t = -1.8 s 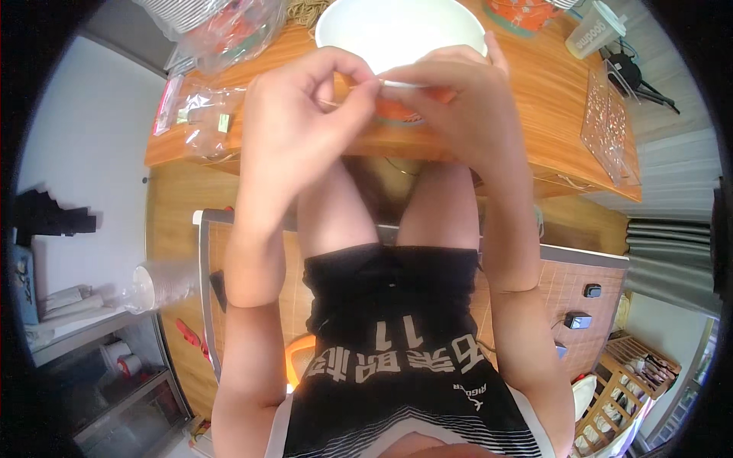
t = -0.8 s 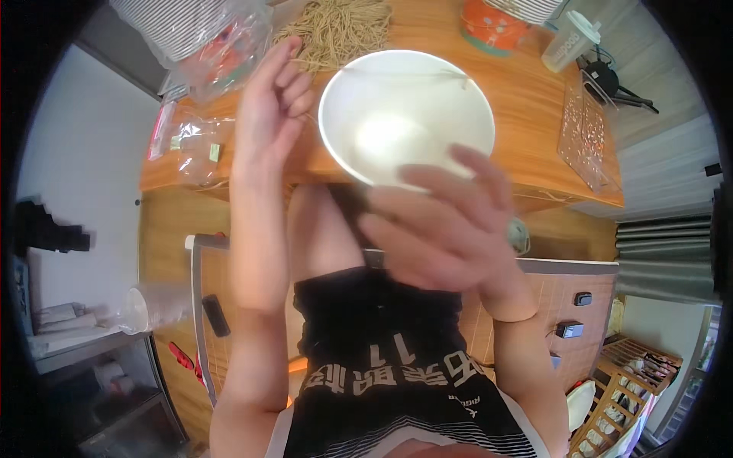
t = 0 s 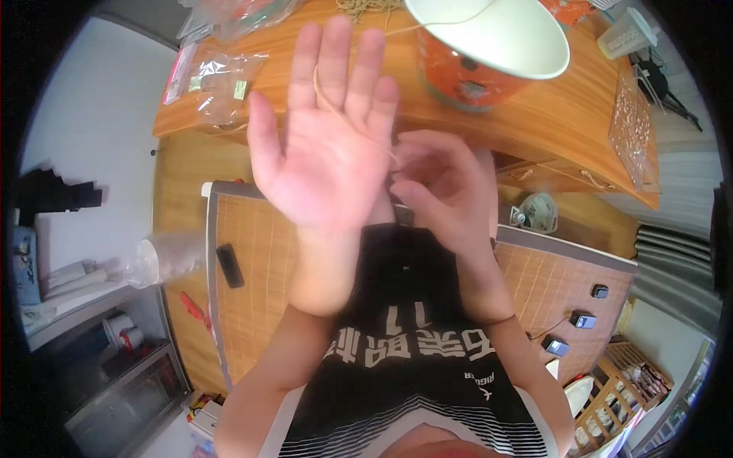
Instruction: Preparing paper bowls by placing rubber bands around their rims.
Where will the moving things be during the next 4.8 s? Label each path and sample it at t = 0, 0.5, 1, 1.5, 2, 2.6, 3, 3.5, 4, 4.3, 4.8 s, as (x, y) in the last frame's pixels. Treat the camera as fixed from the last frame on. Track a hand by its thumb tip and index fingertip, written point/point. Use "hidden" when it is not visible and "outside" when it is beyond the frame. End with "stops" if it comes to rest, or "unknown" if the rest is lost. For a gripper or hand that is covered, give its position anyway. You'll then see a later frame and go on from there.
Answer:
orange paper bowl with white interior: (486, 46) (486, 46) (486, 46) (486, 46) (479, 31) (475, 27) (476, 29) (482, 32) stops
tan twine piece: (372, 37) (398, 43) (409, 47) (411, 51) (421, 35) (425, 34) (426, 36) (426, 36) (448, 47) (431, 41) (427, 34)
left hand: (246, 100)/(298, 24) (360, 126)/(316, 75) (427, 150)/(428, 127) (426, 128)/(432, 113) (422, 84)/(423, 80) (435, 77)/(433, 74) (435, 77)/(432, 72) (444, 102)/(456, 80) (440, 62)/(436, 57) (444, 62)/(436, 60) (431, 57)/(423, 52)
right hand: (392, 186)/(402, 139) (415, 161)/(416, 149) (447, 150)/(445, 134) (461, 111)/(464, 132) (517, 27)/(507, 17) (481, 54)/(463, 42) (475, 49)/(466, 44) (470, 64)/(461, 45) (451, 82)/(451, 70) (448, 89)/(427, 75) (459, 80)/(445, 77)

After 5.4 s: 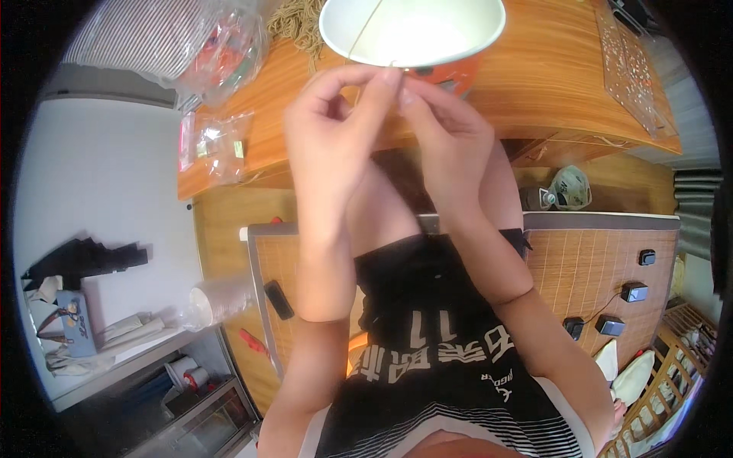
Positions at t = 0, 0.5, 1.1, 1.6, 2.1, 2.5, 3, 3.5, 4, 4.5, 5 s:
orange paper bowl with white interior: (415, 37) (414, 36) (428, 44) (411, 46) (414, 36) (401, 35) (403, 31) (401, 38) (414, 41) (385, 50) (390, 45)
tan twine piece: (361, 48) (359, 57) (368, 59) (358, 57) (367, 49) (358, 50) (362, 45) (363, 44) (373, 32) (342, 33) (363, 63)
left hand: (390, 79)/(386, 74) (398, 99)/(393, 86) (408, 113)/(402, 101) (388, 99)/(387, 88) (390, 83)/(385, 70) (393, 89)/(392, 74) (403, 85)/(396, 65) (379, 76)/(378, 69) (350, 67)/(347, 71) (344, 85)/(339, 71) (340, 67)/(331, 63)
right hand: (404, 95)/(398, 79) (431, 102)/(425, 79) (434, 95)/(426, 84) (421, 94)/(410, 84) (433, 72)/(425, 62) (419, 69)/(422, 68) (422, 59)/(422, 61) (418, 64)/(415, 63) (422, 69)/(409, 50) (409, 78)/(406, 67) (405, 89)/(403, 70)

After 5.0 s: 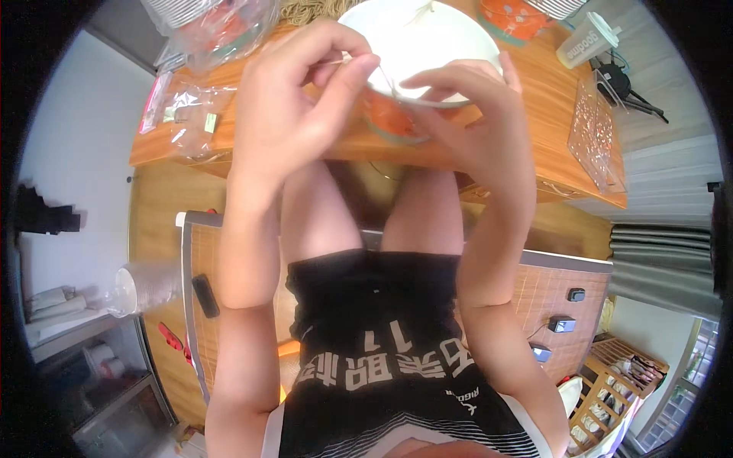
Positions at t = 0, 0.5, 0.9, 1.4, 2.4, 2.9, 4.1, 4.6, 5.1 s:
orange paper bowl with white interior: (415, 64) (403, 53) (434, 67) hidden outside outside outside stops
tan twine piece: (383, 71) (385, 70) (356, 101) hidden hidden hidden hidden hidden hidden
left hand: (364, 67)/(356, 61) (373, 76)/(364, 74) (324, 95)/(312, 87) (386, 95)/(385, 59) (390, 110)/(394, 97) (344, 68)/(345, 54) unknown
right hand: (407, 106)/(412, 89) (389, 111)/(398, 101) (477, 141)/(486, 119) unknown

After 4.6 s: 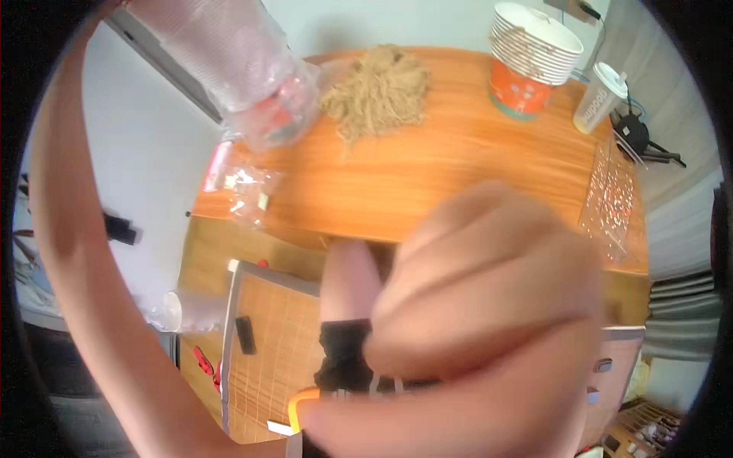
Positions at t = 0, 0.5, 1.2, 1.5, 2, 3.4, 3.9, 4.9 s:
orange paper bowl with white interior: hidden hidden (413, 169) (405, 177) (410, 177) (413, 196) (471, 169) (456, 165)
right hand: (290, 368)/(302, 359) (301, 286)/(307, 279) (430, 228)/(476, 135) (424, 244)/(463, 151) (422, 239)/(464, 149) (403, 237)/(436, 148) (465, 233)/(513, 167) (463, 231)/(495, 177)

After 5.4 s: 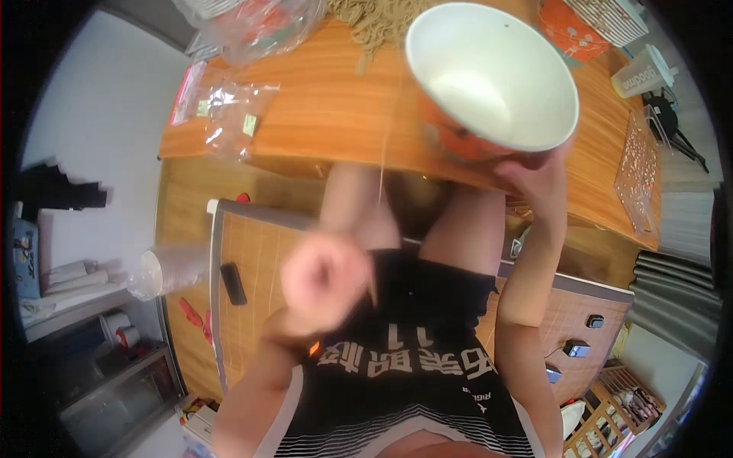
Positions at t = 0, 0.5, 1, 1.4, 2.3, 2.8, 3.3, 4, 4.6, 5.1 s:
tan twine piece: (381, 183) (348, 162) (352, 174) (367, 155) (371, 160) (375, 152) (380, 140) (378, 145) (478, 138) (478, 143)
left hand: (364, 262)/(349, 264) (349, 219)/(349, 214) (380, 239)/(376, 227) (397, 241)/(394, 239) (403, 229)/(401, 218) (418, 232)/(421, 226) (433, 171)/(428, 159) (463, 148)/(459, 141) (462, 165)/(456, 152) (458, 152)/(458, 144)
right hand: (498, 158)/(557, 102) (385, 236)/(378, 202) (397, 235)/(402, 225) (415, 247)/(424, 234) (426, 226)/(427, 214) (449, 230)/(451, 221) (588, 147)/(592, 136) (513, 120)/(497, 105) (523, 115)/(503, 82) (469, 185)/(476, 173)

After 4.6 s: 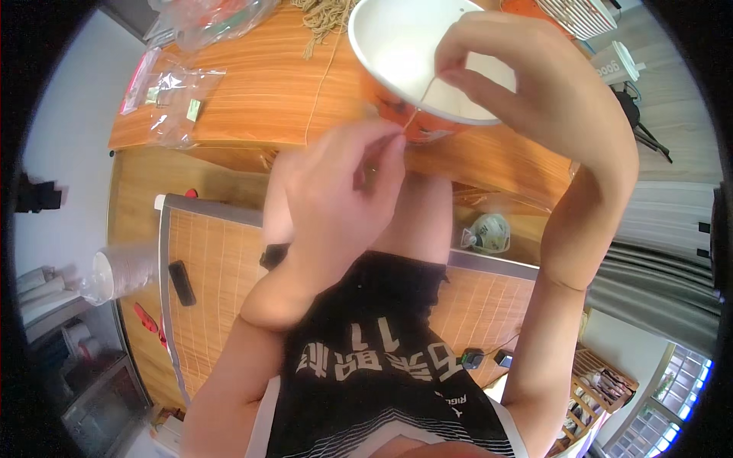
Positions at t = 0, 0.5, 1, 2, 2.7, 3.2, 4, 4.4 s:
orange paper bowl with white interior: (426, 63) (435, 72) (435, 72) (435, 72) (441, 73) (445, 73) (442, 67) (434, 67)
tan twine piece: (415, 112) (414, 118) (397, 114) (415, 121) (371, 152) (381, 144) (403, 131) (408, 105)
left hand: (398, 142)/(391, 128) (393, 128)/(394, 120) (395, 121)/(393, 111) (412, 129)/(411, 122) (405, 148)/(406, 133) (402, 147)/(404, 130) (399, 139)/(409, 123) (383, 105)/(391, 95)
right hand: (463, 88)/(443, 56) (406, 162)/(412, 148) (411, 145)/(387, 123) (399, 147)/(409, 129) (444, 144)/(442, 133) (447, 131)/(449, 118) (448, 137)/(441, 115) (437, 115)/(433, 104)

